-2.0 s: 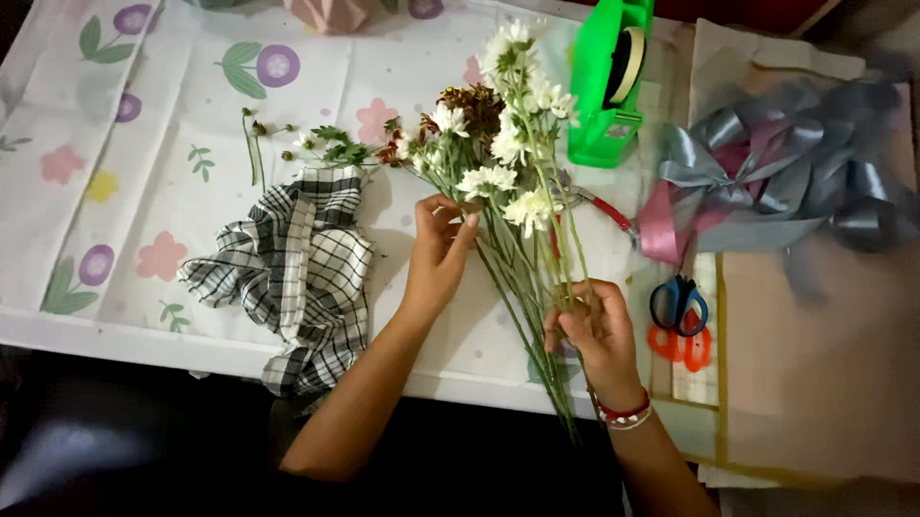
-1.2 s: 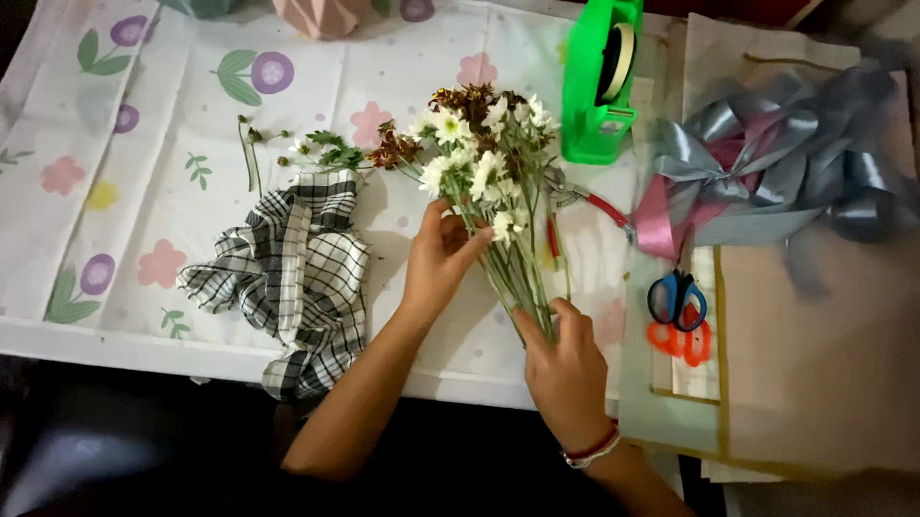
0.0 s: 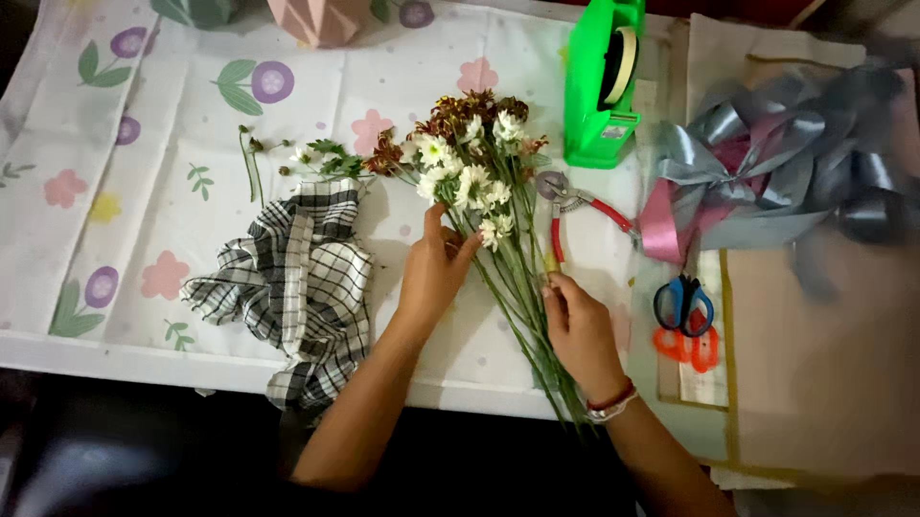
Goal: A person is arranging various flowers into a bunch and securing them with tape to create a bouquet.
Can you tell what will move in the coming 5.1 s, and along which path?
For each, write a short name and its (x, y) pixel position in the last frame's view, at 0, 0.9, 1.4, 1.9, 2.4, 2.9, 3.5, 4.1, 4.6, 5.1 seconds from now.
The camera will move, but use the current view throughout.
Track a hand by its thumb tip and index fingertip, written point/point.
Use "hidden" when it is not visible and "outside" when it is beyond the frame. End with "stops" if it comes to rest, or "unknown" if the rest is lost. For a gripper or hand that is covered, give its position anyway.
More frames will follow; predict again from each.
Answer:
left hand: (479, 237)/(441, 210) (452, 206)/(438, 186) (447, 207)/(442, 189) (452, 210)/(442, 193) (458, 195)/(442, 171) (464, 207)/(434, 198) (518, 258)/(513, 231) (495, 246)/(494, 240) (500, 252)/(499, 239) (493, 269)/(502, 242)
right hand: (547, 291)/(549, 275) (555, 287)/(560, 256) (558, 283)/(560, 250) (525, 273)/(549, 239) (513, 298)/(543, 228) (521, 299)/(547, 235) (523, 303)/(549, 237) (504, 301)/(553, 238) (519, 254)/(526, 256) (526, 253)/(527, 252)

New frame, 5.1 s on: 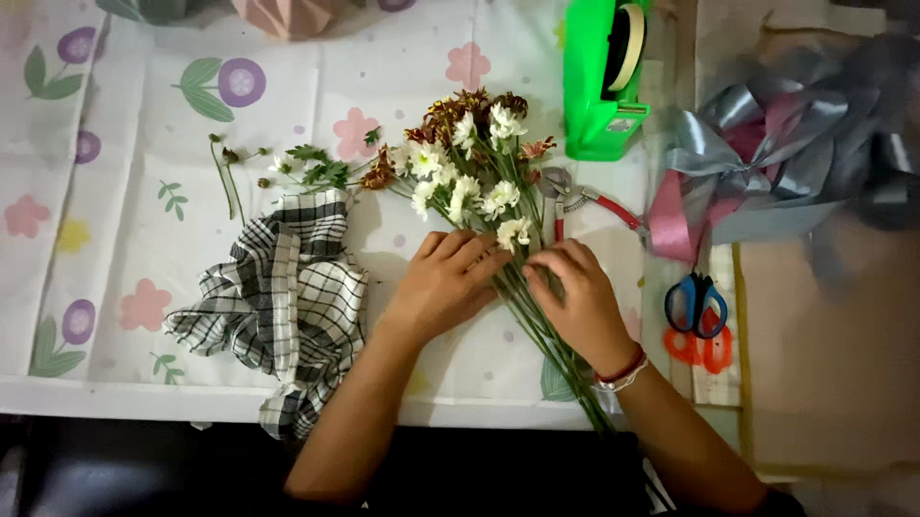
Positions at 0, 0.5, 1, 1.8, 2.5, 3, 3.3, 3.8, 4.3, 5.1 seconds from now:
bunch of white and dark red flowers: (493, 221) (504, 223) (497, 213) (505, 224) (511, 218) (511, 212) (512, 205) (493, 211) (493, 212) (484, 219)
left hand: (494, 284)/(504, 257) (498, 297)/(515, 256) (511, 297)/(518, 272) (501, 281)/(505, 270) (525, 309)/(562, 290) (534, 308)/(564, 290) (554, 306)/(554, 269) (536, 285)/(559, 262) (540, 294)/(558, 286) (538, 285)/(553, 249)
right hand: (529, 267)/(530, 266) (554, 246)/(554, 238) (635, 92)/(644, 87) (557, 320)/(562, 285) (555, 320)/(565, 300) (555, 330)/(568, 291) (553, 335)/(573, 288) (513, 348)/(555, 303) (506, 363)/(545, 304) (527, 334)/(518, 353)

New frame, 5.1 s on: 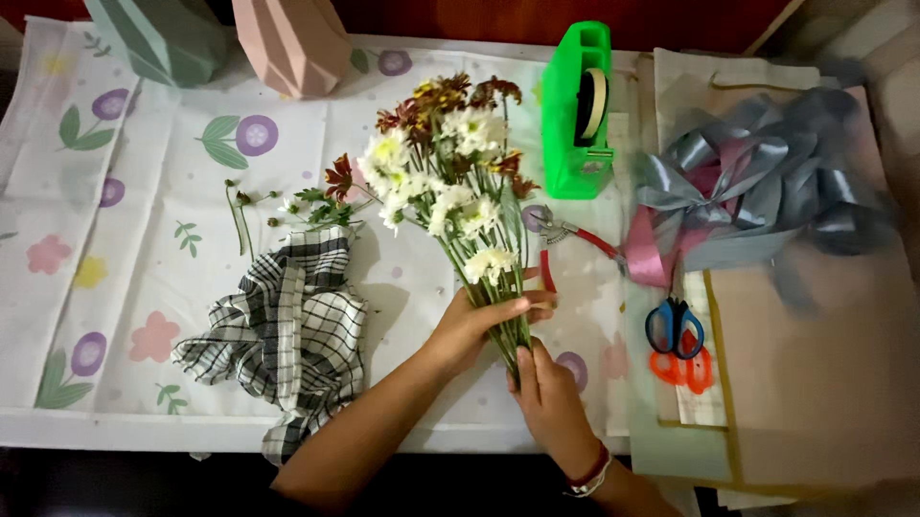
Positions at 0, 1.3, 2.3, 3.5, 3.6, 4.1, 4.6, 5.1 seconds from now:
bunch of white and dark red flowers: (477, 247) (460, 252) (459, 245) (468, 236) stops
strip of clear tape: hidden hidden hidden (627, 126) (630, 140) (644, 175) (612, 208) (588, 223)
left hand: (526, 302)/(540, 272) (522, 306)/(538, 318) (515, 301)/(530, 312) (526, 279)/(537, 293) (528, 277)/(539, 291) (533, 275)/(546, 293) stops
right hand: (520, 352)/(513, 371) (524, 347)/(511, 392) (587, 133)/(595, 128) (632, 138)/(632, 125) (634, 152)/(630, 140) (654, 179)/(646, 176) (630, 208)/(617, 215) (606, 221)/(593, 235)

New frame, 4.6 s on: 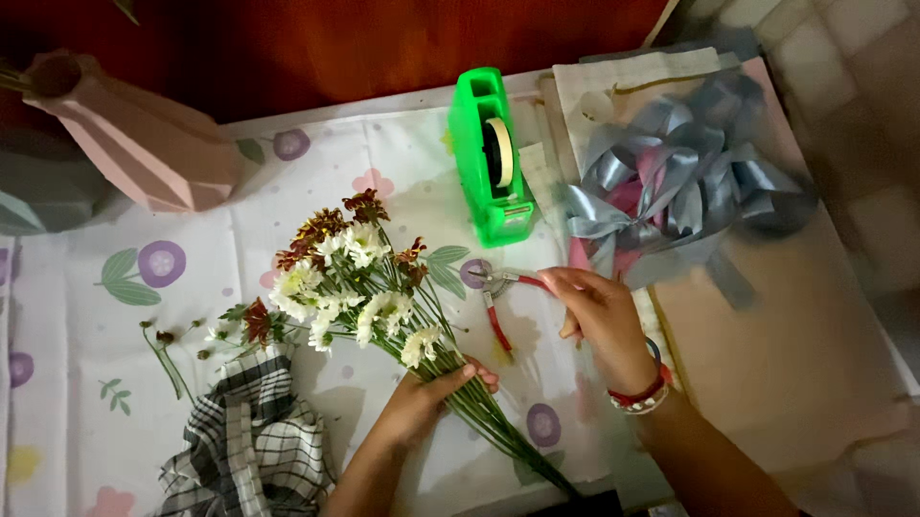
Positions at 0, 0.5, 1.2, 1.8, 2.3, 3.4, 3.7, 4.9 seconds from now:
bunch of white and dark red flowers: (405, 333) (402, 336) (382, 337) (388, 349) (389, 347) (387, 359) stops
strip of clear tape: (532, 277) (517, 284) (520, 388) (462, 442) (461, 448) (469, 465) (462, 452) (505, 433)
left hand: (473, 367)/(488, 374) (470, 370)/(489, 378) (460, 364)/(472, 361) (467, 379)/(474, 368) (468, 378)/(472, 364) (470, 388)/(476, 382) (470, 380)/(479, 373) (467, 367)/(480, 362)
right hand: (548, 279)/(540, 280) (532, 282)/(524, 293) (538, 381)/(532, 385) (464, 457)/(488, 449) (466, 458)/(494, 452) (472, 482)/(508, 476) (462, 475)/(488, 455) (505, 436)/(507, 435)

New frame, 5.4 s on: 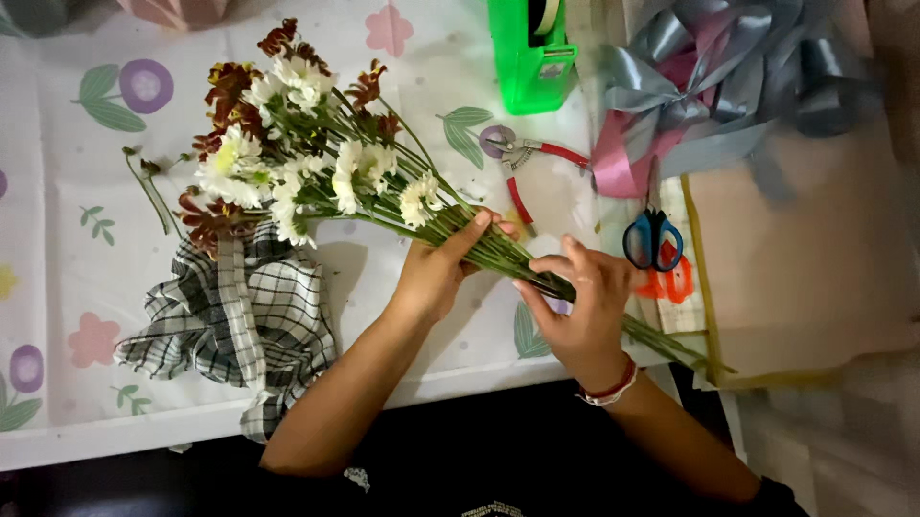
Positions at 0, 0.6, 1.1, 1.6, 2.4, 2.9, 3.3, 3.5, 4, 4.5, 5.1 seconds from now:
bunch of white and dark red flowers: (402, 198) (410, 202) (412, 203) (410, 204) (420, 208) (418, 206) (394, 189) (401, 195) (392, 201) (367, 179) (378, 144)
strip of clear tape: (523, 269) (523, 273) (518, 278) (524, 275) (530, 295) (528, 295) (523, 293) (523, 293) (510, 304) (502, 284) (492, 259)
left hand: (489, 214)/(500, 220) (500, 233)/(510, 239) (505, 248)/(513, 255) (493, 250)/(500, 255) (499, 268)/(508, 276) (496, 269)/(505, 273) (473, 244)/(486, 248) (482, 253)/(493, 258) (471, 258)/(480, 260) (452, 230)/(466, 233) (462, 180)/(471, 188)
right hand: (516, 278)/(561, 235) (542, 264)/(539, 236) (542, 243)/(537, 237) (562, 254)/(547, 235) (585, 279)/(561, 270) (591, 275)/(566, 281) (586, 258)/(578, 274) (562, 274)/(570, 273) (567, 276)/(545, 259) (557, 267)/(544, 271) (522, 290)/(521, 282)

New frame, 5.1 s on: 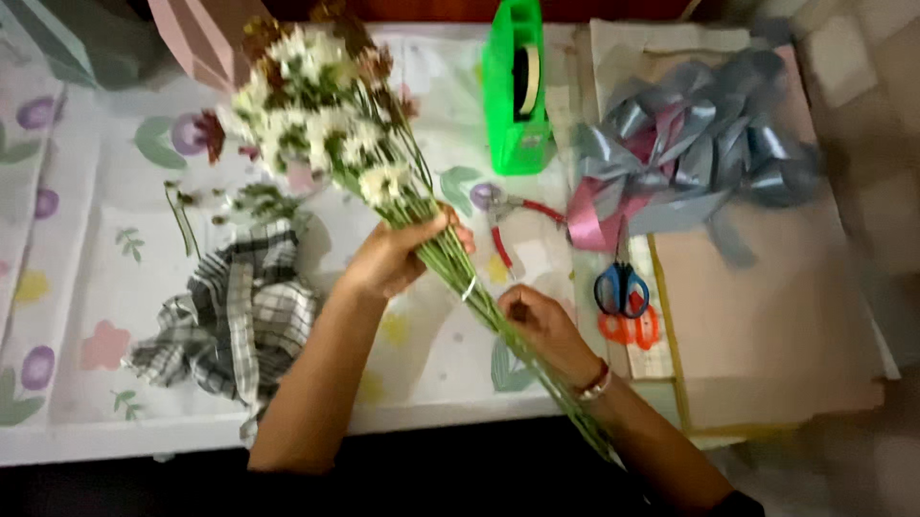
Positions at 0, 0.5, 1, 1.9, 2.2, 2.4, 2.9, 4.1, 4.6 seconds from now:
bunch of white and dark red flowers: (381, 180) (390, 167) (392, 167) (380, 200) (380, 191) (382, 190) (376, 195) (411, 206) (416, 210)
strip of clear tape: (476, 290) (480, 275) (499, 248) (500, 271) (499, 271) (497, 276) (503, 265) (499, 299) (487, 317)
left hand: (448, 213)/(457, 221) (443, 185)/(457, 191) (448, 169)/(463, 173) (480, 193)/(491, 199) (460, 201)/(474, 200) (461, 199)/(474, 200) (455, 200)/(466, 200) (483, 245)/(491, 250) (482, 260)/(487, 267)
right hand: (501, 320)/(501, 313) (498, 305)/(501, 309) (519, 295)/(515, 300) (487, 302)/(483, 316) (475, 311)/(485, 314) (478, 305)/(491, 314) (485, 306)/(491, 316) (510, 301)/(503, 283) (497, 317)/(478, 311)

